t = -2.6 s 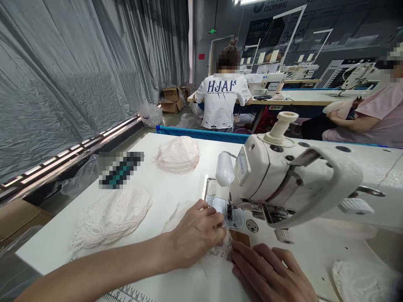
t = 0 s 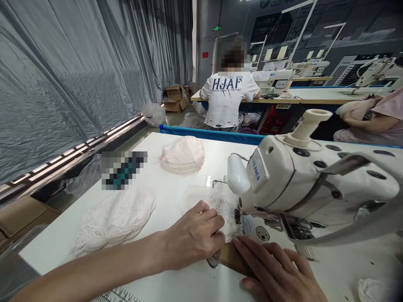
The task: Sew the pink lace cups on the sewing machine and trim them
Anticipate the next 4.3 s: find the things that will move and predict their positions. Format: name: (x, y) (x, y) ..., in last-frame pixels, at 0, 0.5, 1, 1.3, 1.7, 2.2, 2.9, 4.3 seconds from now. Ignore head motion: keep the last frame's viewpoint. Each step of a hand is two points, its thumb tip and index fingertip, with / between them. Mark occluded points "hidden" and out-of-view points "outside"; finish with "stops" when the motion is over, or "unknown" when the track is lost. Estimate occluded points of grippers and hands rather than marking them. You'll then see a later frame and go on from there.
pale pink lace cup: (217, 210) (214, 210) (213, 205) (213, 204) (216, 203) (216, 200) (222, 225) (215, 216)
left hand: (215, 229)/(211, 239) (217, 236)/(210, 246) (237, 250)/(235, 238) (239, 253)/(233, 240) (238, 255)/(238, 236) (236, 247)/(236, 226) (254, 293)/(240, 253) (237, 249)/(234, 256)

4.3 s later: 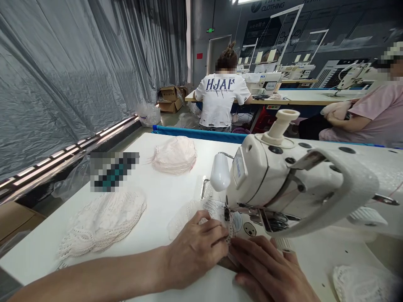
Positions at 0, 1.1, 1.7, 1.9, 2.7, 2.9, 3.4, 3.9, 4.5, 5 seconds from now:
pale pink lace cup: (205, 214) (207, 202) (209, 195) (211, 199) outside outside outside (222, 290) (214, 269) (220, 232)
left hand: (224, 245)/(221, 251) (235, 250)/(230, 231) (225, 230)/(218, 225) (224, 239)/(220, 238) (235, 273)/(233, 269) (244, 301)/(245, 262) outside (219, 259)/(217, 235) (211, 227)/(226, 232) (217, 206)/(215, 211)
right hand: (237, 272)/(229, 248) (237, 258)/(230, 233) (235, 263)/(230, 237) (242, 251)/(234, 235) (246, 278)/(238, 268) (252, 267)/(258, 289) outside (249, 254)/(256, 268) (238, 260)/(226, 241) (247, 232)/(233, 219)

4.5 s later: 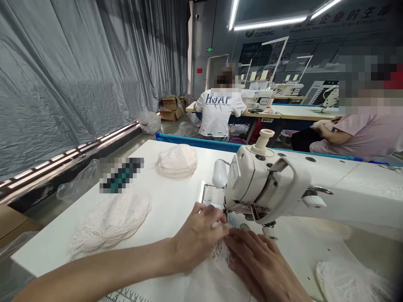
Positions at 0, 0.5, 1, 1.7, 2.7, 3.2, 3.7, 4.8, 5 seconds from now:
pale pink lace cup: (214, 263) (219, 231) (218, 222) (220, 222) (219, 224) (218, 208) (218, 206) (220, 210) (218, 209)
left hand: (211, 226)/(225, 230) (217, 209)/(215, 213) (228, 258)/(224, 246) (220, 228)/(225, 236) (223, 241)/(227, 247) (223, 230)/(227, 229) (225, 232)/(227, 226) (223, 233)/(224, 233) (222, 233)/(223, 233)
right hand: (235, 255)/(224, 239) (243, 230)/(231, 220) (235, 252)/(232, 250) (245, 240)/(235, 243) (244, 257)/(230, 258) (234, 248)/(230, 230) (238, 246)/(232, 225) (234, 261)/(231, 237) (236, 260)/(231, 236)

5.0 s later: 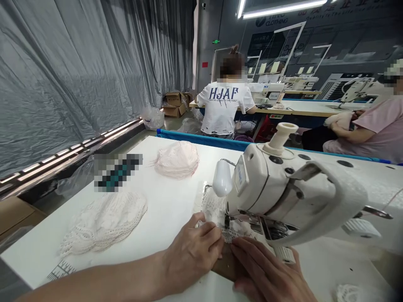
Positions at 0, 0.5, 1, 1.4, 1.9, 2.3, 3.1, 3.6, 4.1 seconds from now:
pale pink lace cup: (219, 215) (217, 209) (208, 199) (168, 250) hidden hidden hidden hidden hidden
left hand: (223, 243)/(223, 242) (222, 248)/(220, 240) (216, 243)/(199, 226) outside unknown
right hand: (237, 277)/(233, 246) (241, 267)/(237, 242) (245, 263)/(235, 245) outside unknown

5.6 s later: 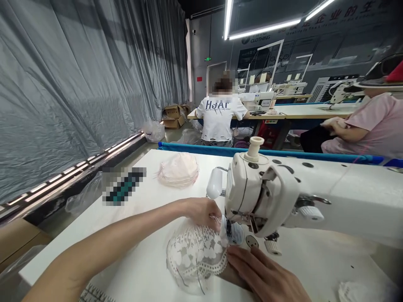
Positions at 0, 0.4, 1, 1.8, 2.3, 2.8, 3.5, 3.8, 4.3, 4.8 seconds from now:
pale pink lace cup: (197, 253) (206, 246) (191, 236) (197, 220) (197, 218) (199, 214) (182, 222) (213, 245) outside outside
pale pink lace cup: (362, 292) (362, 292) (362, 292) (362, 292) (362, 292) (362, 292) (362, 292) outside outside outside
left hand: (222, 232)/(208, 223) (218, 218)/(220, 225) (224, 243)/(223, 244) (222, 229)/(224, 234) (224, 241)/(227, 247) (222, 238)/(224, 245) (200, 252)/(215, 238) unknown
right hand: (246, 275)/(226, 255) (241, 269)/(226, 252) (246, 275)/(232, 264) (244, 262)/(228, 251) (245, 269)/(232, 262) (242, 271)/(230, 258) outside outside unknown

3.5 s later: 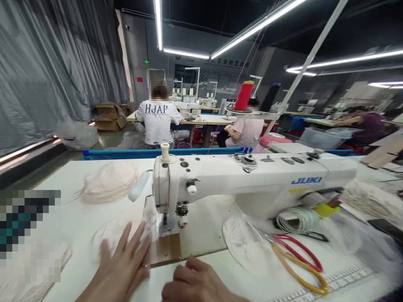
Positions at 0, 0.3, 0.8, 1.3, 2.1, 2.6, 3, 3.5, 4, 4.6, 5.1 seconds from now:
pale pink lace cup: (125, 235) (158, 241) (228, 255) (227, 238) stops
pale pink lace cup: (249, 243) (246, 237) (259, 280) outside outside hidden hidden outside (160, 279) (159, 245) (158, 230)
right hand: (166, 292)/(173, 289) (234, 247)/(235, 244) (257, 289)/(246, 262) outside/(160, 267) outside outside outside (160, 263)/(175, 275) (175, 230)/(176, 236) (175, 232)/(170, 228) (167, 269)/(165, 236)

